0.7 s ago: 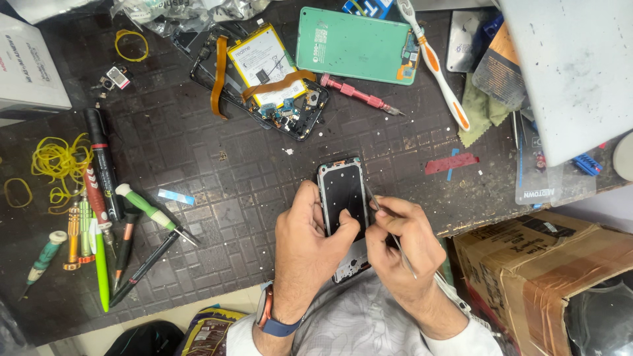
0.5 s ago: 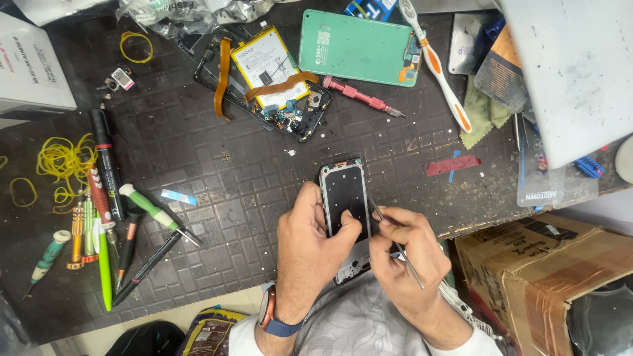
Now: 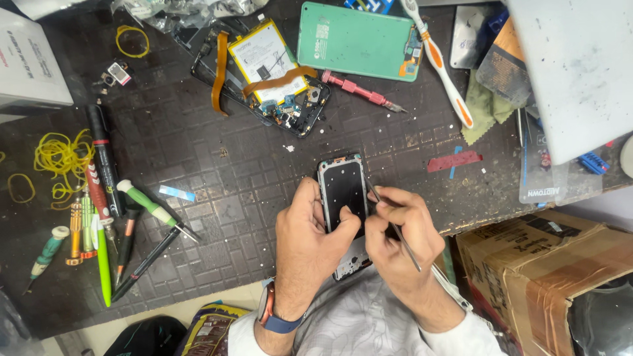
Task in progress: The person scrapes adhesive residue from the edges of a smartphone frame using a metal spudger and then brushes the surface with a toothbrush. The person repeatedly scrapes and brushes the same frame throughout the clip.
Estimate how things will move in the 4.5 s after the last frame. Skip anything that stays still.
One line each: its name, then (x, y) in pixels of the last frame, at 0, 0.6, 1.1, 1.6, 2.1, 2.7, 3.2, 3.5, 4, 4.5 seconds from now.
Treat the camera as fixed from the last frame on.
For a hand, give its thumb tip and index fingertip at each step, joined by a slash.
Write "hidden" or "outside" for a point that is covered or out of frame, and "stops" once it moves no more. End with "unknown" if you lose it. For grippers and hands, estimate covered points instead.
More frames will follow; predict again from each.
metal tweezer-like spudger: (395, 226) (393, 235) (393, 232) (390, 234) (391, 227) (407, 198) (378, 191) (418, 191) (472, 216) (434, 222)
right hand: (381, 208)/(389, 211) (378, 214)/(384, 215) (378, 212)/(382, 216) (377, 211)/(380, 213) (377, 210)/(383, 214) (402, 189)/(398, 185) (373, 186)/(373, 184) (415, 181)/(405, 185) (499, 214)/(450, 198) (415, 215)/(424, 204)

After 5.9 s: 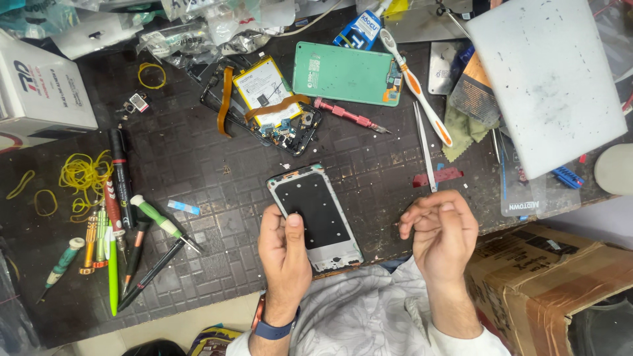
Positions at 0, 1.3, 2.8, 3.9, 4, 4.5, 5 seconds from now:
smartphone frame: (315, 221) (345, 240) (333, 232) (330, 233) (330, 234) stops
left hand: (293, 219)/(301, 211) (364, 261)/(307, 203) (298, 247)/(266, 233) (289, 243)/(275, 242) (288, 241)/(275, 240) (284, 242)/(272, 245) (284, 247)/(272, 250)
right hand: (446, 204)/(428, 204) (420, 211)/(415, 207) (420, 212)/(417, 207) (408, 212)/(404, 210) (410, 213)/(405, 210) (414, 219)/(413, 218) (405, 218)/(399, 214)

